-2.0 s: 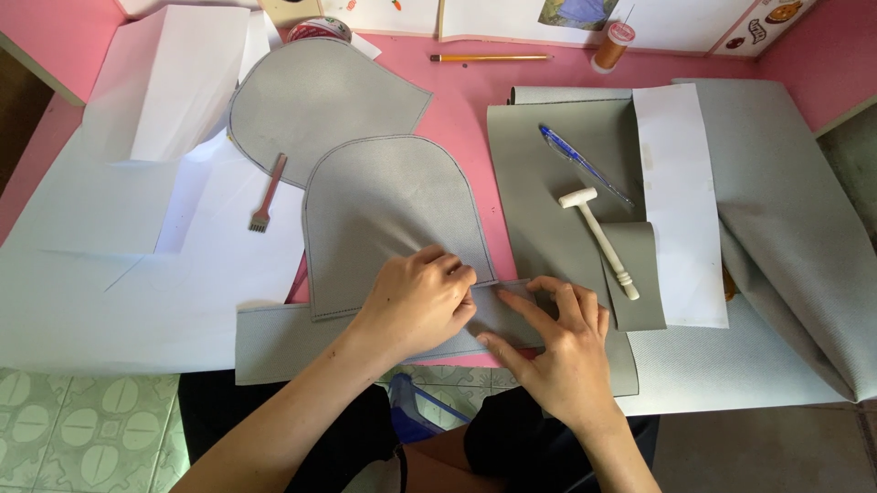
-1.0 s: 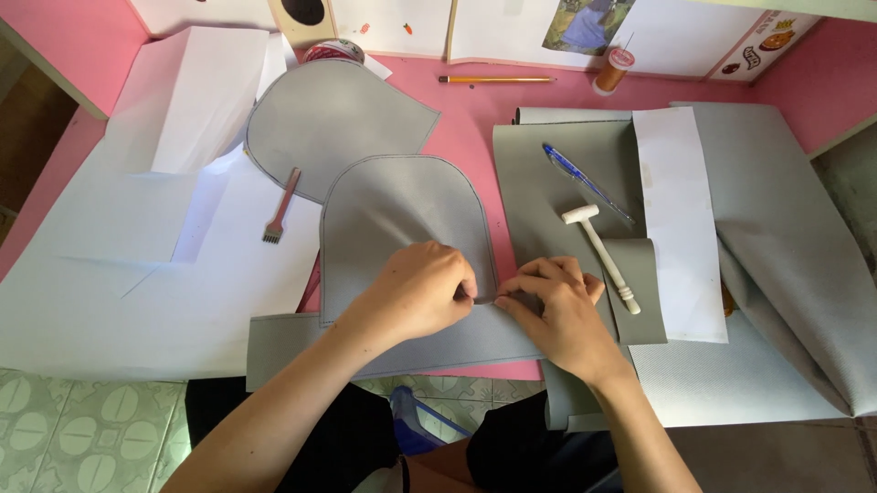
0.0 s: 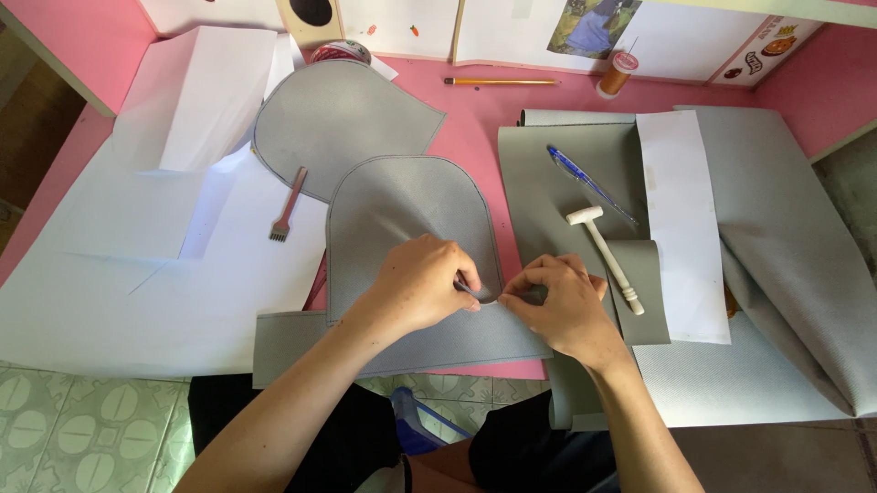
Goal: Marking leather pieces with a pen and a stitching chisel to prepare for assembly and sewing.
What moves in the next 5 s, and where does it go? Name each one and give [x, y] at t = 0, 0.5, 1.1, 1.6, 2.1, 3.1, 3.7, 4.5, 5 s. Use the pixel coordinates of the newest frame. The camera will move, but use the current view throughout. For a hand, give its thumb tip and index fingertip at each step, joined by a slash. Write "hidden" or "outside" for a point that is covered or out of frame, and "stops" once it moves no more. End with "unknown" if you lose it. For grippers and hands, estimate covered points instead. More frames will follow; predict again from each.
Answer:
left hand: [471, 299]/[474, 289] [467, 301]/[472, 292] [470, 298]/[471, 299] [468, 306]/[471, 305] [467, 314]/[468, 315] stops
right hand: [506, 307]/[504, 305] [510, 311]/[518, 303] [514, 327]/[510, 326] [519, 331]/[518, 326] [517, 319]/[513, 312] [516, 317]/[511, 314] [516, 316]/[511, 313] [520, 316]/[512, 296] [524, 316]/[510, 307]

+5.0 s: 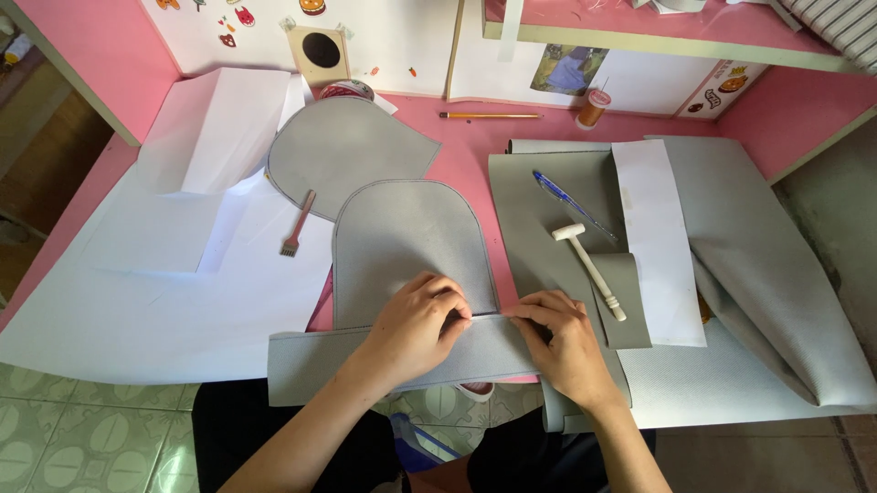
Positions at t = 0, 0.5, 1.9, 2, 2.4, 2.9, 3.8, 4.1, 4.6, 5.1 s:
left hand: [465, 316]/[460, 322] [466, 319]/[463, 320] [393, 307]/[394, 295] [344, 309]/[342, 302] [318, 337]/[317, 336] [320, 336]/[319, 338] [319, 334]/[318, 338] [319, 334]/[318, 338] [304, 311]/[309, 309] [280, 271]/[280, 262]
right hand: [515, 321]/[502, 314] [517, 319]/[505, 312] [495, 340]/[487, 320] [493, 340]/[487, 320] [493, 340]/[488, 319] [494, 340]/[487, 323] [494, 340]/[489, 324] [502, 331]/[498, 311] [580, 291]/[576, 276] [598, 258]/[600, 243]

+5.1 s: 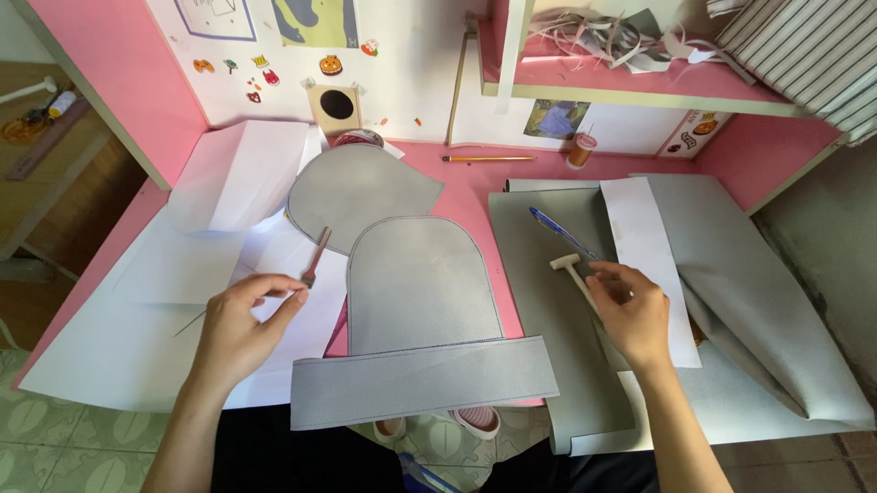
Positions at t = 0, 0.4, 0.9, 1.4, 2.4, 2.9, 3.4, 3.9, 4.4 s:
metal stitching chisel: [317, 257] [316, 253] [315, 254] [315, 255] [316, 257] [314, 258] [308, 257] [297, 258] [299, 251]
blue ballpoint pen: [566, 237] [566, 237] [566, 237] [566, 237] [566, 237] [570, 235] [578, 226] [574, 265] [624, 313]
left hand: [303, 297]/[303, 290] [327, 261]/[312, 248] [316, 261]/[309, 263] [314, 267]/[309, 262] [315, 268]/[312, 265] [317, 271]/[311, 268] [309, 270]/[307, 261] [298, 270]/[300, 257] [293, 264]/[286, 240]
right hand: [592, 282]/[593, 269] [536, 335]/[541, 295] [521, 350]/[528, 298] [525, 349]/[534, 295] [581, 287]/[581, 265] [583, 255]/[580, 239] [598, 246]/[594, 226] [534, 272]/[578, 284] [594, 260]/[573, 289]

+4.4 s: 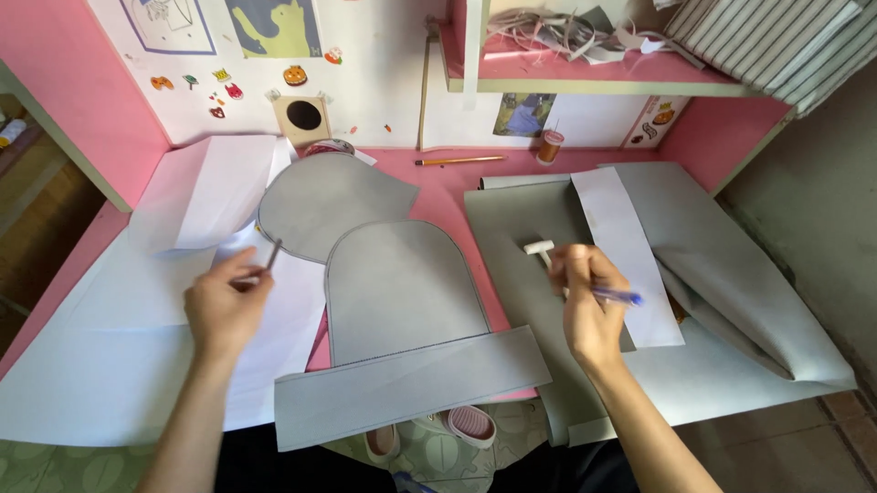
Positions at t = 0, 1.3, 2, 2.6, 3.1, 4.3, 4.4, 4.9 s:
long grey leather strip: [417, 385] [428, 358] [435, 351] [436, 355] [436, 352] [429, 358] stops
metal stitching chisel: [270, 263] [475, 277] [480, 287] [481, 291] [477, 285] [482, 291] stops
blue ballpoint pen: [603, 292] [545, 319] [535, 308] [536, 310] [533, 308] [541, 315] stops
left hand: [264, 277]/[255, 252] [479, 287]/[485, 279] [482, 292]/[490, 286] [484, 298]/[480, 297] [480, 289]/[487, 282] [485, 296]/[491, 295] [484, 296]/[488, 296] [485, 297]/[482, 299]
right hand: [568, 242]/[551, 274] [501, 346]/[500, 325] stops

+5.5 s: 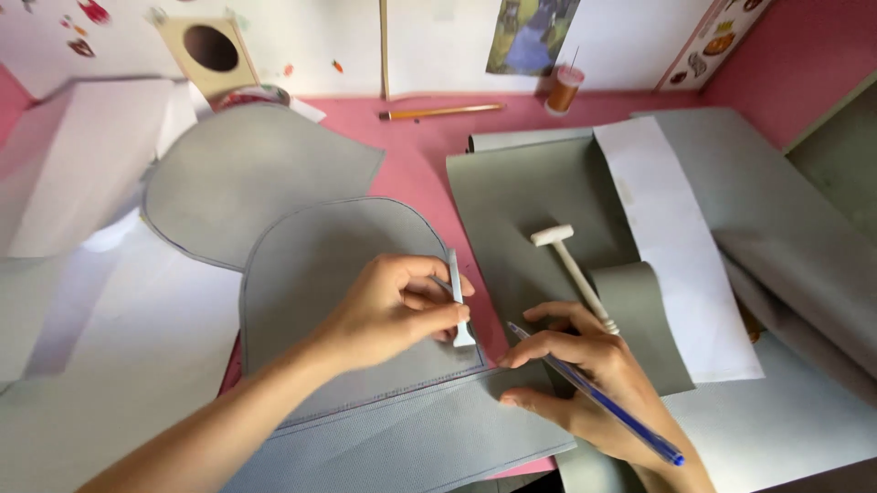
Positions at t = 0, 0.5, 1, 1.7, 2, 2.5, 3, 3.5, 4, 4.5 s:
long grey leather strip: [377, 445] [363, 464] [381, 456] [388, 450] [377, 457] stops
arch-shaped grey leather panel: [354, 299] [361, 275] stops
metal stitching chisel: [458, 297] [466, 254] [481, 327] [478, 326] stops
blue ballpoint pen: [593, 392] [598, 399] [600, 399] [601, 402] [727, 422] [608, 353] [594, 361] stops
left hand: [469, 313]/[463, 314] [476, 272]/[481, 258] [491, 338]/[492, 326] [485, 333]/[480, 332] [485, 334]/[483, 330] [479, 334]/[478, 335] [481, 334]/[478, 335] [478, 334]/[483, 333] [478, 332]/[479, 337] [475, 334]/[476, 340]
right hand: [503, 403]/[509, 371] [509, 415]/[513, 380] [511, 412]/[514, 378] [510, 407]/[512, 380] [662, 325]/[588, 335] [498, 347]/[539, 358] [504, 353]/[532, 390] [505, 355]/[530, 389] stops

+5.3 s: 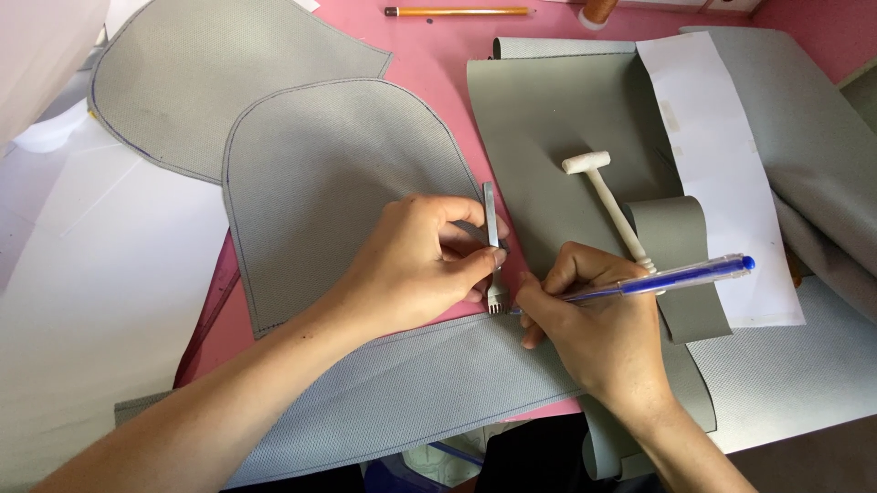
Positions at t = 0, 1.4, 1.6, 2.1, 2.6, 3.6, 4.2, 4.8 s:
blue ballpoint pen: [634, 286] [631, 296] [631, 296] [631, 295] [630, 295] [623, 297] stops
left hand: [497, 256]/[495, 263] [496, 257]/[485, 264] [495, 255]/[484, 265] [496, 255]/[484, 262] [494, 256]/[484, 264] [492, 257]/[480, 264] [491, 256]/[479, 264] [490, 257]/[470, 266]
right hand: [525, 283]/[557, 319] [518, 282]/[547, 322] [520, 282]/[544, 323] [514, 279]/[542, 323] [521, 288]/[544, 323] [511, 282]/[538, 323] [503, 279]/[537, 323] [504, 279]/[529, 321]

